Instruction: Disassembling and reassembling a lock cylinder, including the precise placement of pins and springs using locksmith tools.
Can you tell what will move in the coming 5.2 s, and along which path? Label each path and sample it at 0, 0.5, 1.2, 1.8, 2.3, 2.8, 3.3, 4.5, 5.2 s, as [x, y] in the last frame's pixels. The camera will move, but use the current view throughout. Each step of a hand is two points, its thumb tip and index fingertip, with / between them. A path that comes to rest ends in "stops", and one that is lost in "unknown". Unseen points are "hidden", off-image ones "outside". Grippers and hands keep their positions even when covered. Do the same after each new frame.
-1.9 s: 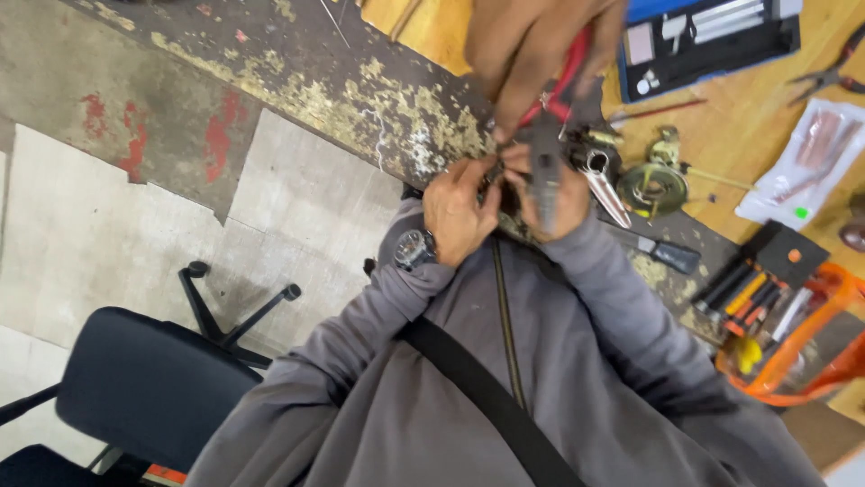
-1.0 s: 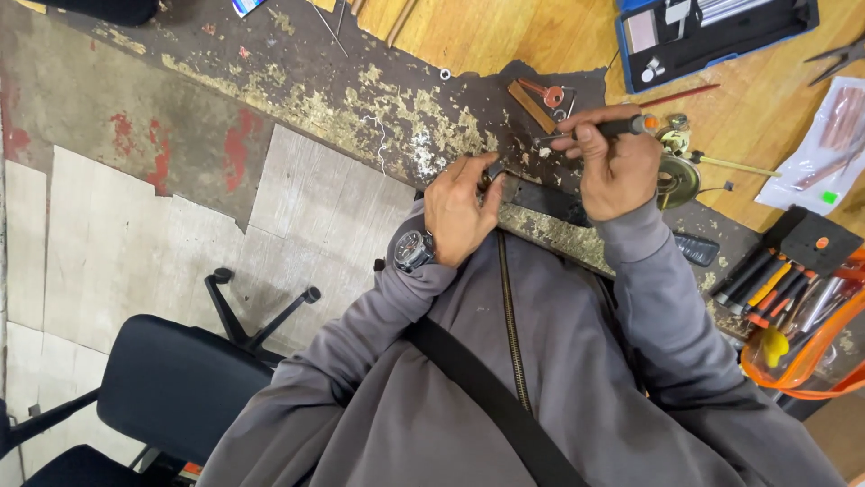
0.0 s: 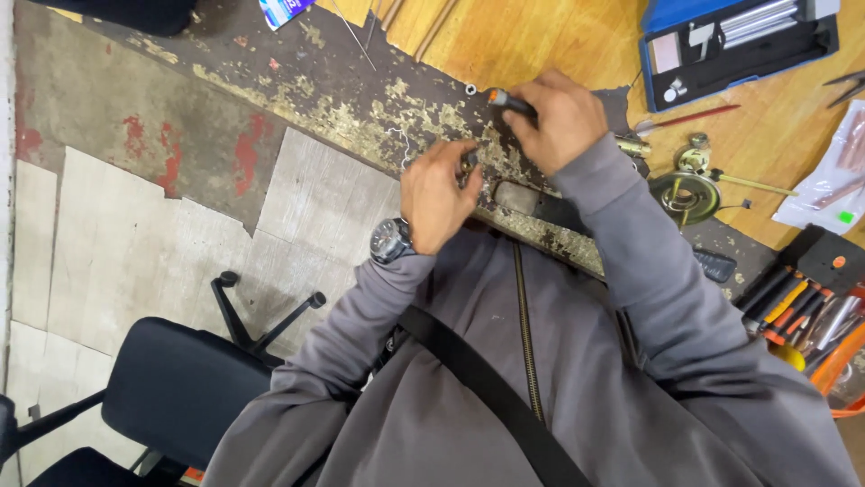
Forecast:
small metal lock cylinder: [468, 161] [445, 138] [434, 119] [407, 115] [396, 112] [410, 106] [372, 71] [479, 45] [538, 68]
black precision screwdriver with orange cap: [518, 107] [478, 68] [503, 112] [503, 27] [503, 1] [504, 12] [452, 33] [599, 13] [599, 13]
flat brass tweezers: [544, 106] [544, 106] [544, 106] [544, 106] [544, 106] [544, 106] [544, 106] [656, 60] [646, 117]
left hand: [476, 160]/[475, 145] [454, 138]/[454, 121] [442, 125]/[441, 108] [416, 120]/[417, 106] [405, 116]/[405, 100] [419, 112]/[418, 93] [387, 80]/[390, 52] [491, 66]/[488, 21] [529, 76]/[549, 39]
right hand: [507, 113]/[513, 97] [481, 84]/[490, 78] [528, 150]/[529, 134] [526, 67]/[537, 61] [521, 44]/[525, 63] [510, 67]/[521, 58] [446, 93]/[460, 51] [602, 76]/[619, 52] [590, 75]/[614, 93]

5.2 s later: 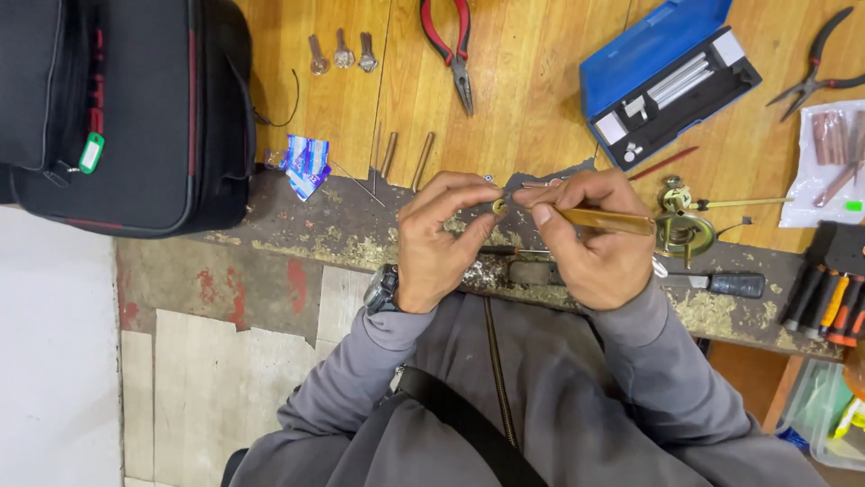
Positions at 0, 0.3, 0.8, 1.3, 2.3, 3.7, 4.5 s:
small metal lock cylinder: [499, 206] [506, 214] [508, 216] stops
flat brass tweezers: [592, 218] [572, 219] [572, 222] [573, 220] [585, 229] [603, 250] [599, 253]
left hand: [496, 210]/[499, 189] [500, 217]/[503, 199] [498, 218]/[502, 208] [502, 219]/[503, 209] [511, 220]/[502, 203] [513, 229]/[502, 213] [519, 234]/[508, 211]
right hand: [538, 201]/[560, 209] [522, 204]/[544, 212] [527, 203]/[543, 213] [525, 205]/[544, 213] [540, 210]/[562, 218] [553, 222]/[578, 229] [549, 228]/[570, 232]

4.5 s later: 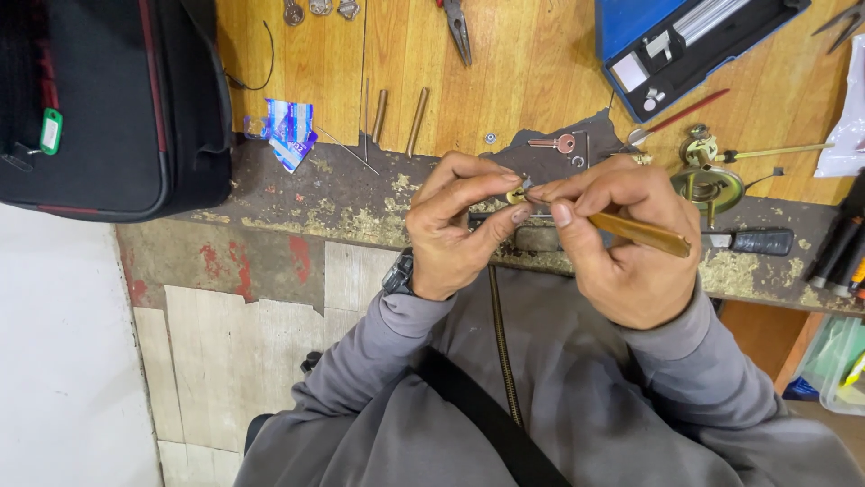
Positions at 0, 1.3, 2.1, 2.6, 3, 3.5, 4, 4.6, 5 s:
small metal lock cylinder: [518, 191] [516, 195] [506, 206] [504, 206] [507, 204] [512, 205] [476, 159] [425, 177] [423, 184]
flat brass tweezers: [619, 226] [605, 229] [668, 221] [601, 183] [534, 165] [510, 165] [521, 169] stops
left hand: [526, 207]/[512, 181] [529, 206]/[510, 189] [515, 218]/[503, 201] [515, 219]/[500, 202] [518, 217]/[507, 191] [516, 213]/[510, 191] [475, 170]/[466, 145] [415, 183]/[410, 162] [417, 189]/[410, 169]
right hand: [562, 200]/[586, 205] [562, 211]/[572, 216] [607, 196]/[640, 196] [570, 181]/[582, 166] [527, 184]/[543, 170] [521, 191]/[529, 175] [621, 164]/[626, 148] [705, 20]/outside [688, 38]/outside

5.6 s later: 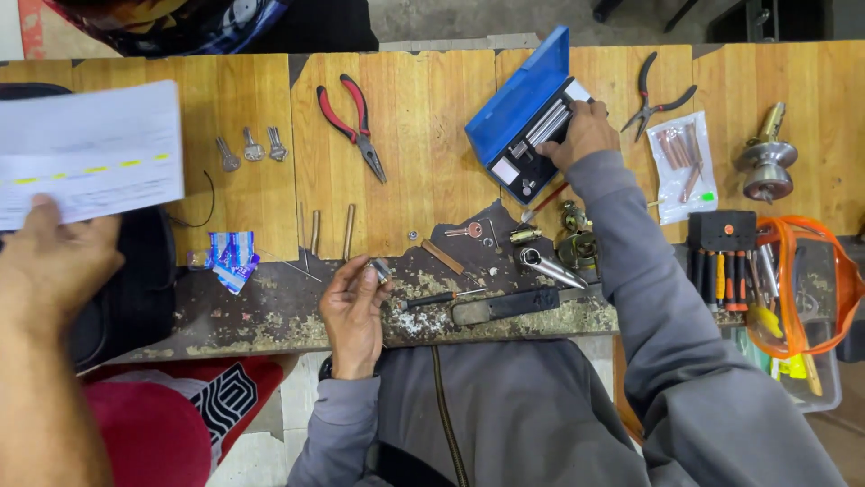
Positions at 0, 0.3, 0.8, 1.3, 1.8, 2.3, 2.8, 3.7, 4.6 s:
small metal lock cylinder: [380, 269] [378, 268] [376, 267] [391, 257] [416, 245] [404, 258] [400, 258] [394, 220] [436, 182]
silver plug follower rod: [551, 127] [551, 127] [551, 127] [551, 127] [551, 127] [551, 127] [551, 127] [521, 141] [493, 222]
left hand: [372, 272]/[365, 255] [368, 270]/[362, 257] [368, 270]/[363, 256] [384, 258]/[377, 243] [412, 250]/[407, 235] [394, 259]/[387, 245] [392, 258]/[386, 244] [384, 222]/[384, 208] [417, 187]/[418, 178]
right hand: [539, 146]/[573, 106] [537, 148]/[575, 112] [538, 149]/[571, 111] [537, 154]/[569, 122] [525, 161]/[562, 128] [532, 152]/[556, 116] [530, 149]/[552, 101] [524, 132]/[541, 121] [474, 224]/[527, 199]

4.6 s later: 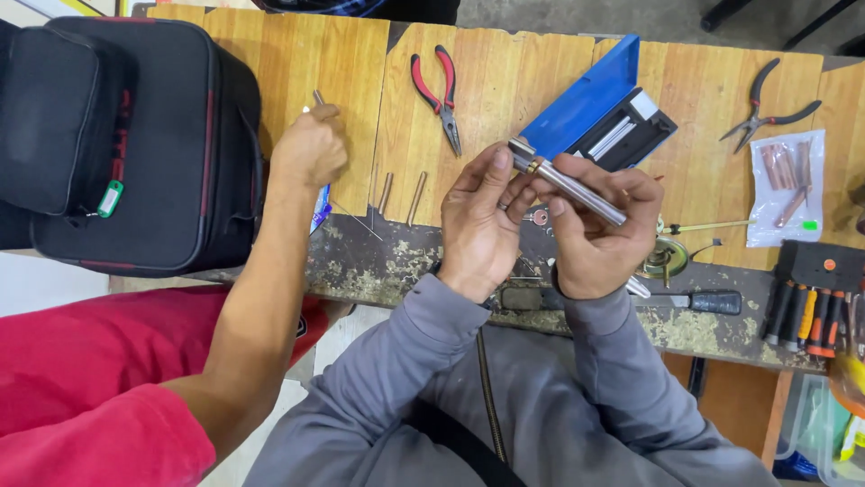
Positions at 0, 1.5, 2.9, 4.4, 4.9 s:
small metal lock cylinder: [523, 153] [520, 161] [522, 181] [536, 197] [540, 202]
silver plug follower rod: [581, 192] [578, 199] [588, 229] [599, 221] [605, 212]
left hand: [503, 155]/[505, 147] [499, 162]/[507, 147] [501, 182]/[505, 161] [532, 210]/[513, 178] [544, 220]/[521, 186]
right hand: [554, 199]/[616, 180] [556, 195]/[583, 199] [564, 222]/[604, 231] [585, 226]/[623, 219] [597, 223]/[633, 205]

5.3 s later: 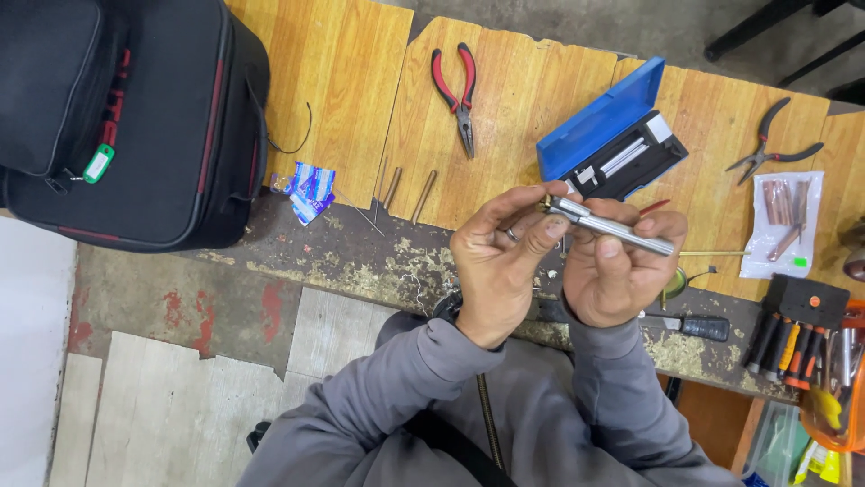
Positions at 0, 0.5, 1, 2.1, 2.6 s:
small metal lock cylinder: [565, 208] [546, 202] [537, 199] [529, 200] [520, 200]
silver plug follower rod: [626, 234] [608, 235] [598, 230] [590, 234] [581, 233]
left hand: [567, 225]/[545, 186] [547, 218]/[524, 182] [535, 214]/[518, 180] [527, 216]/[509, 182] [519, 215]/[502, 185]
right hand: [611, 241]/[648, 230] [594, 236]/[628, 235] [583, 234]/[620, 233] [578, 233]/[612, 235] [561, 230]/[596, 238]

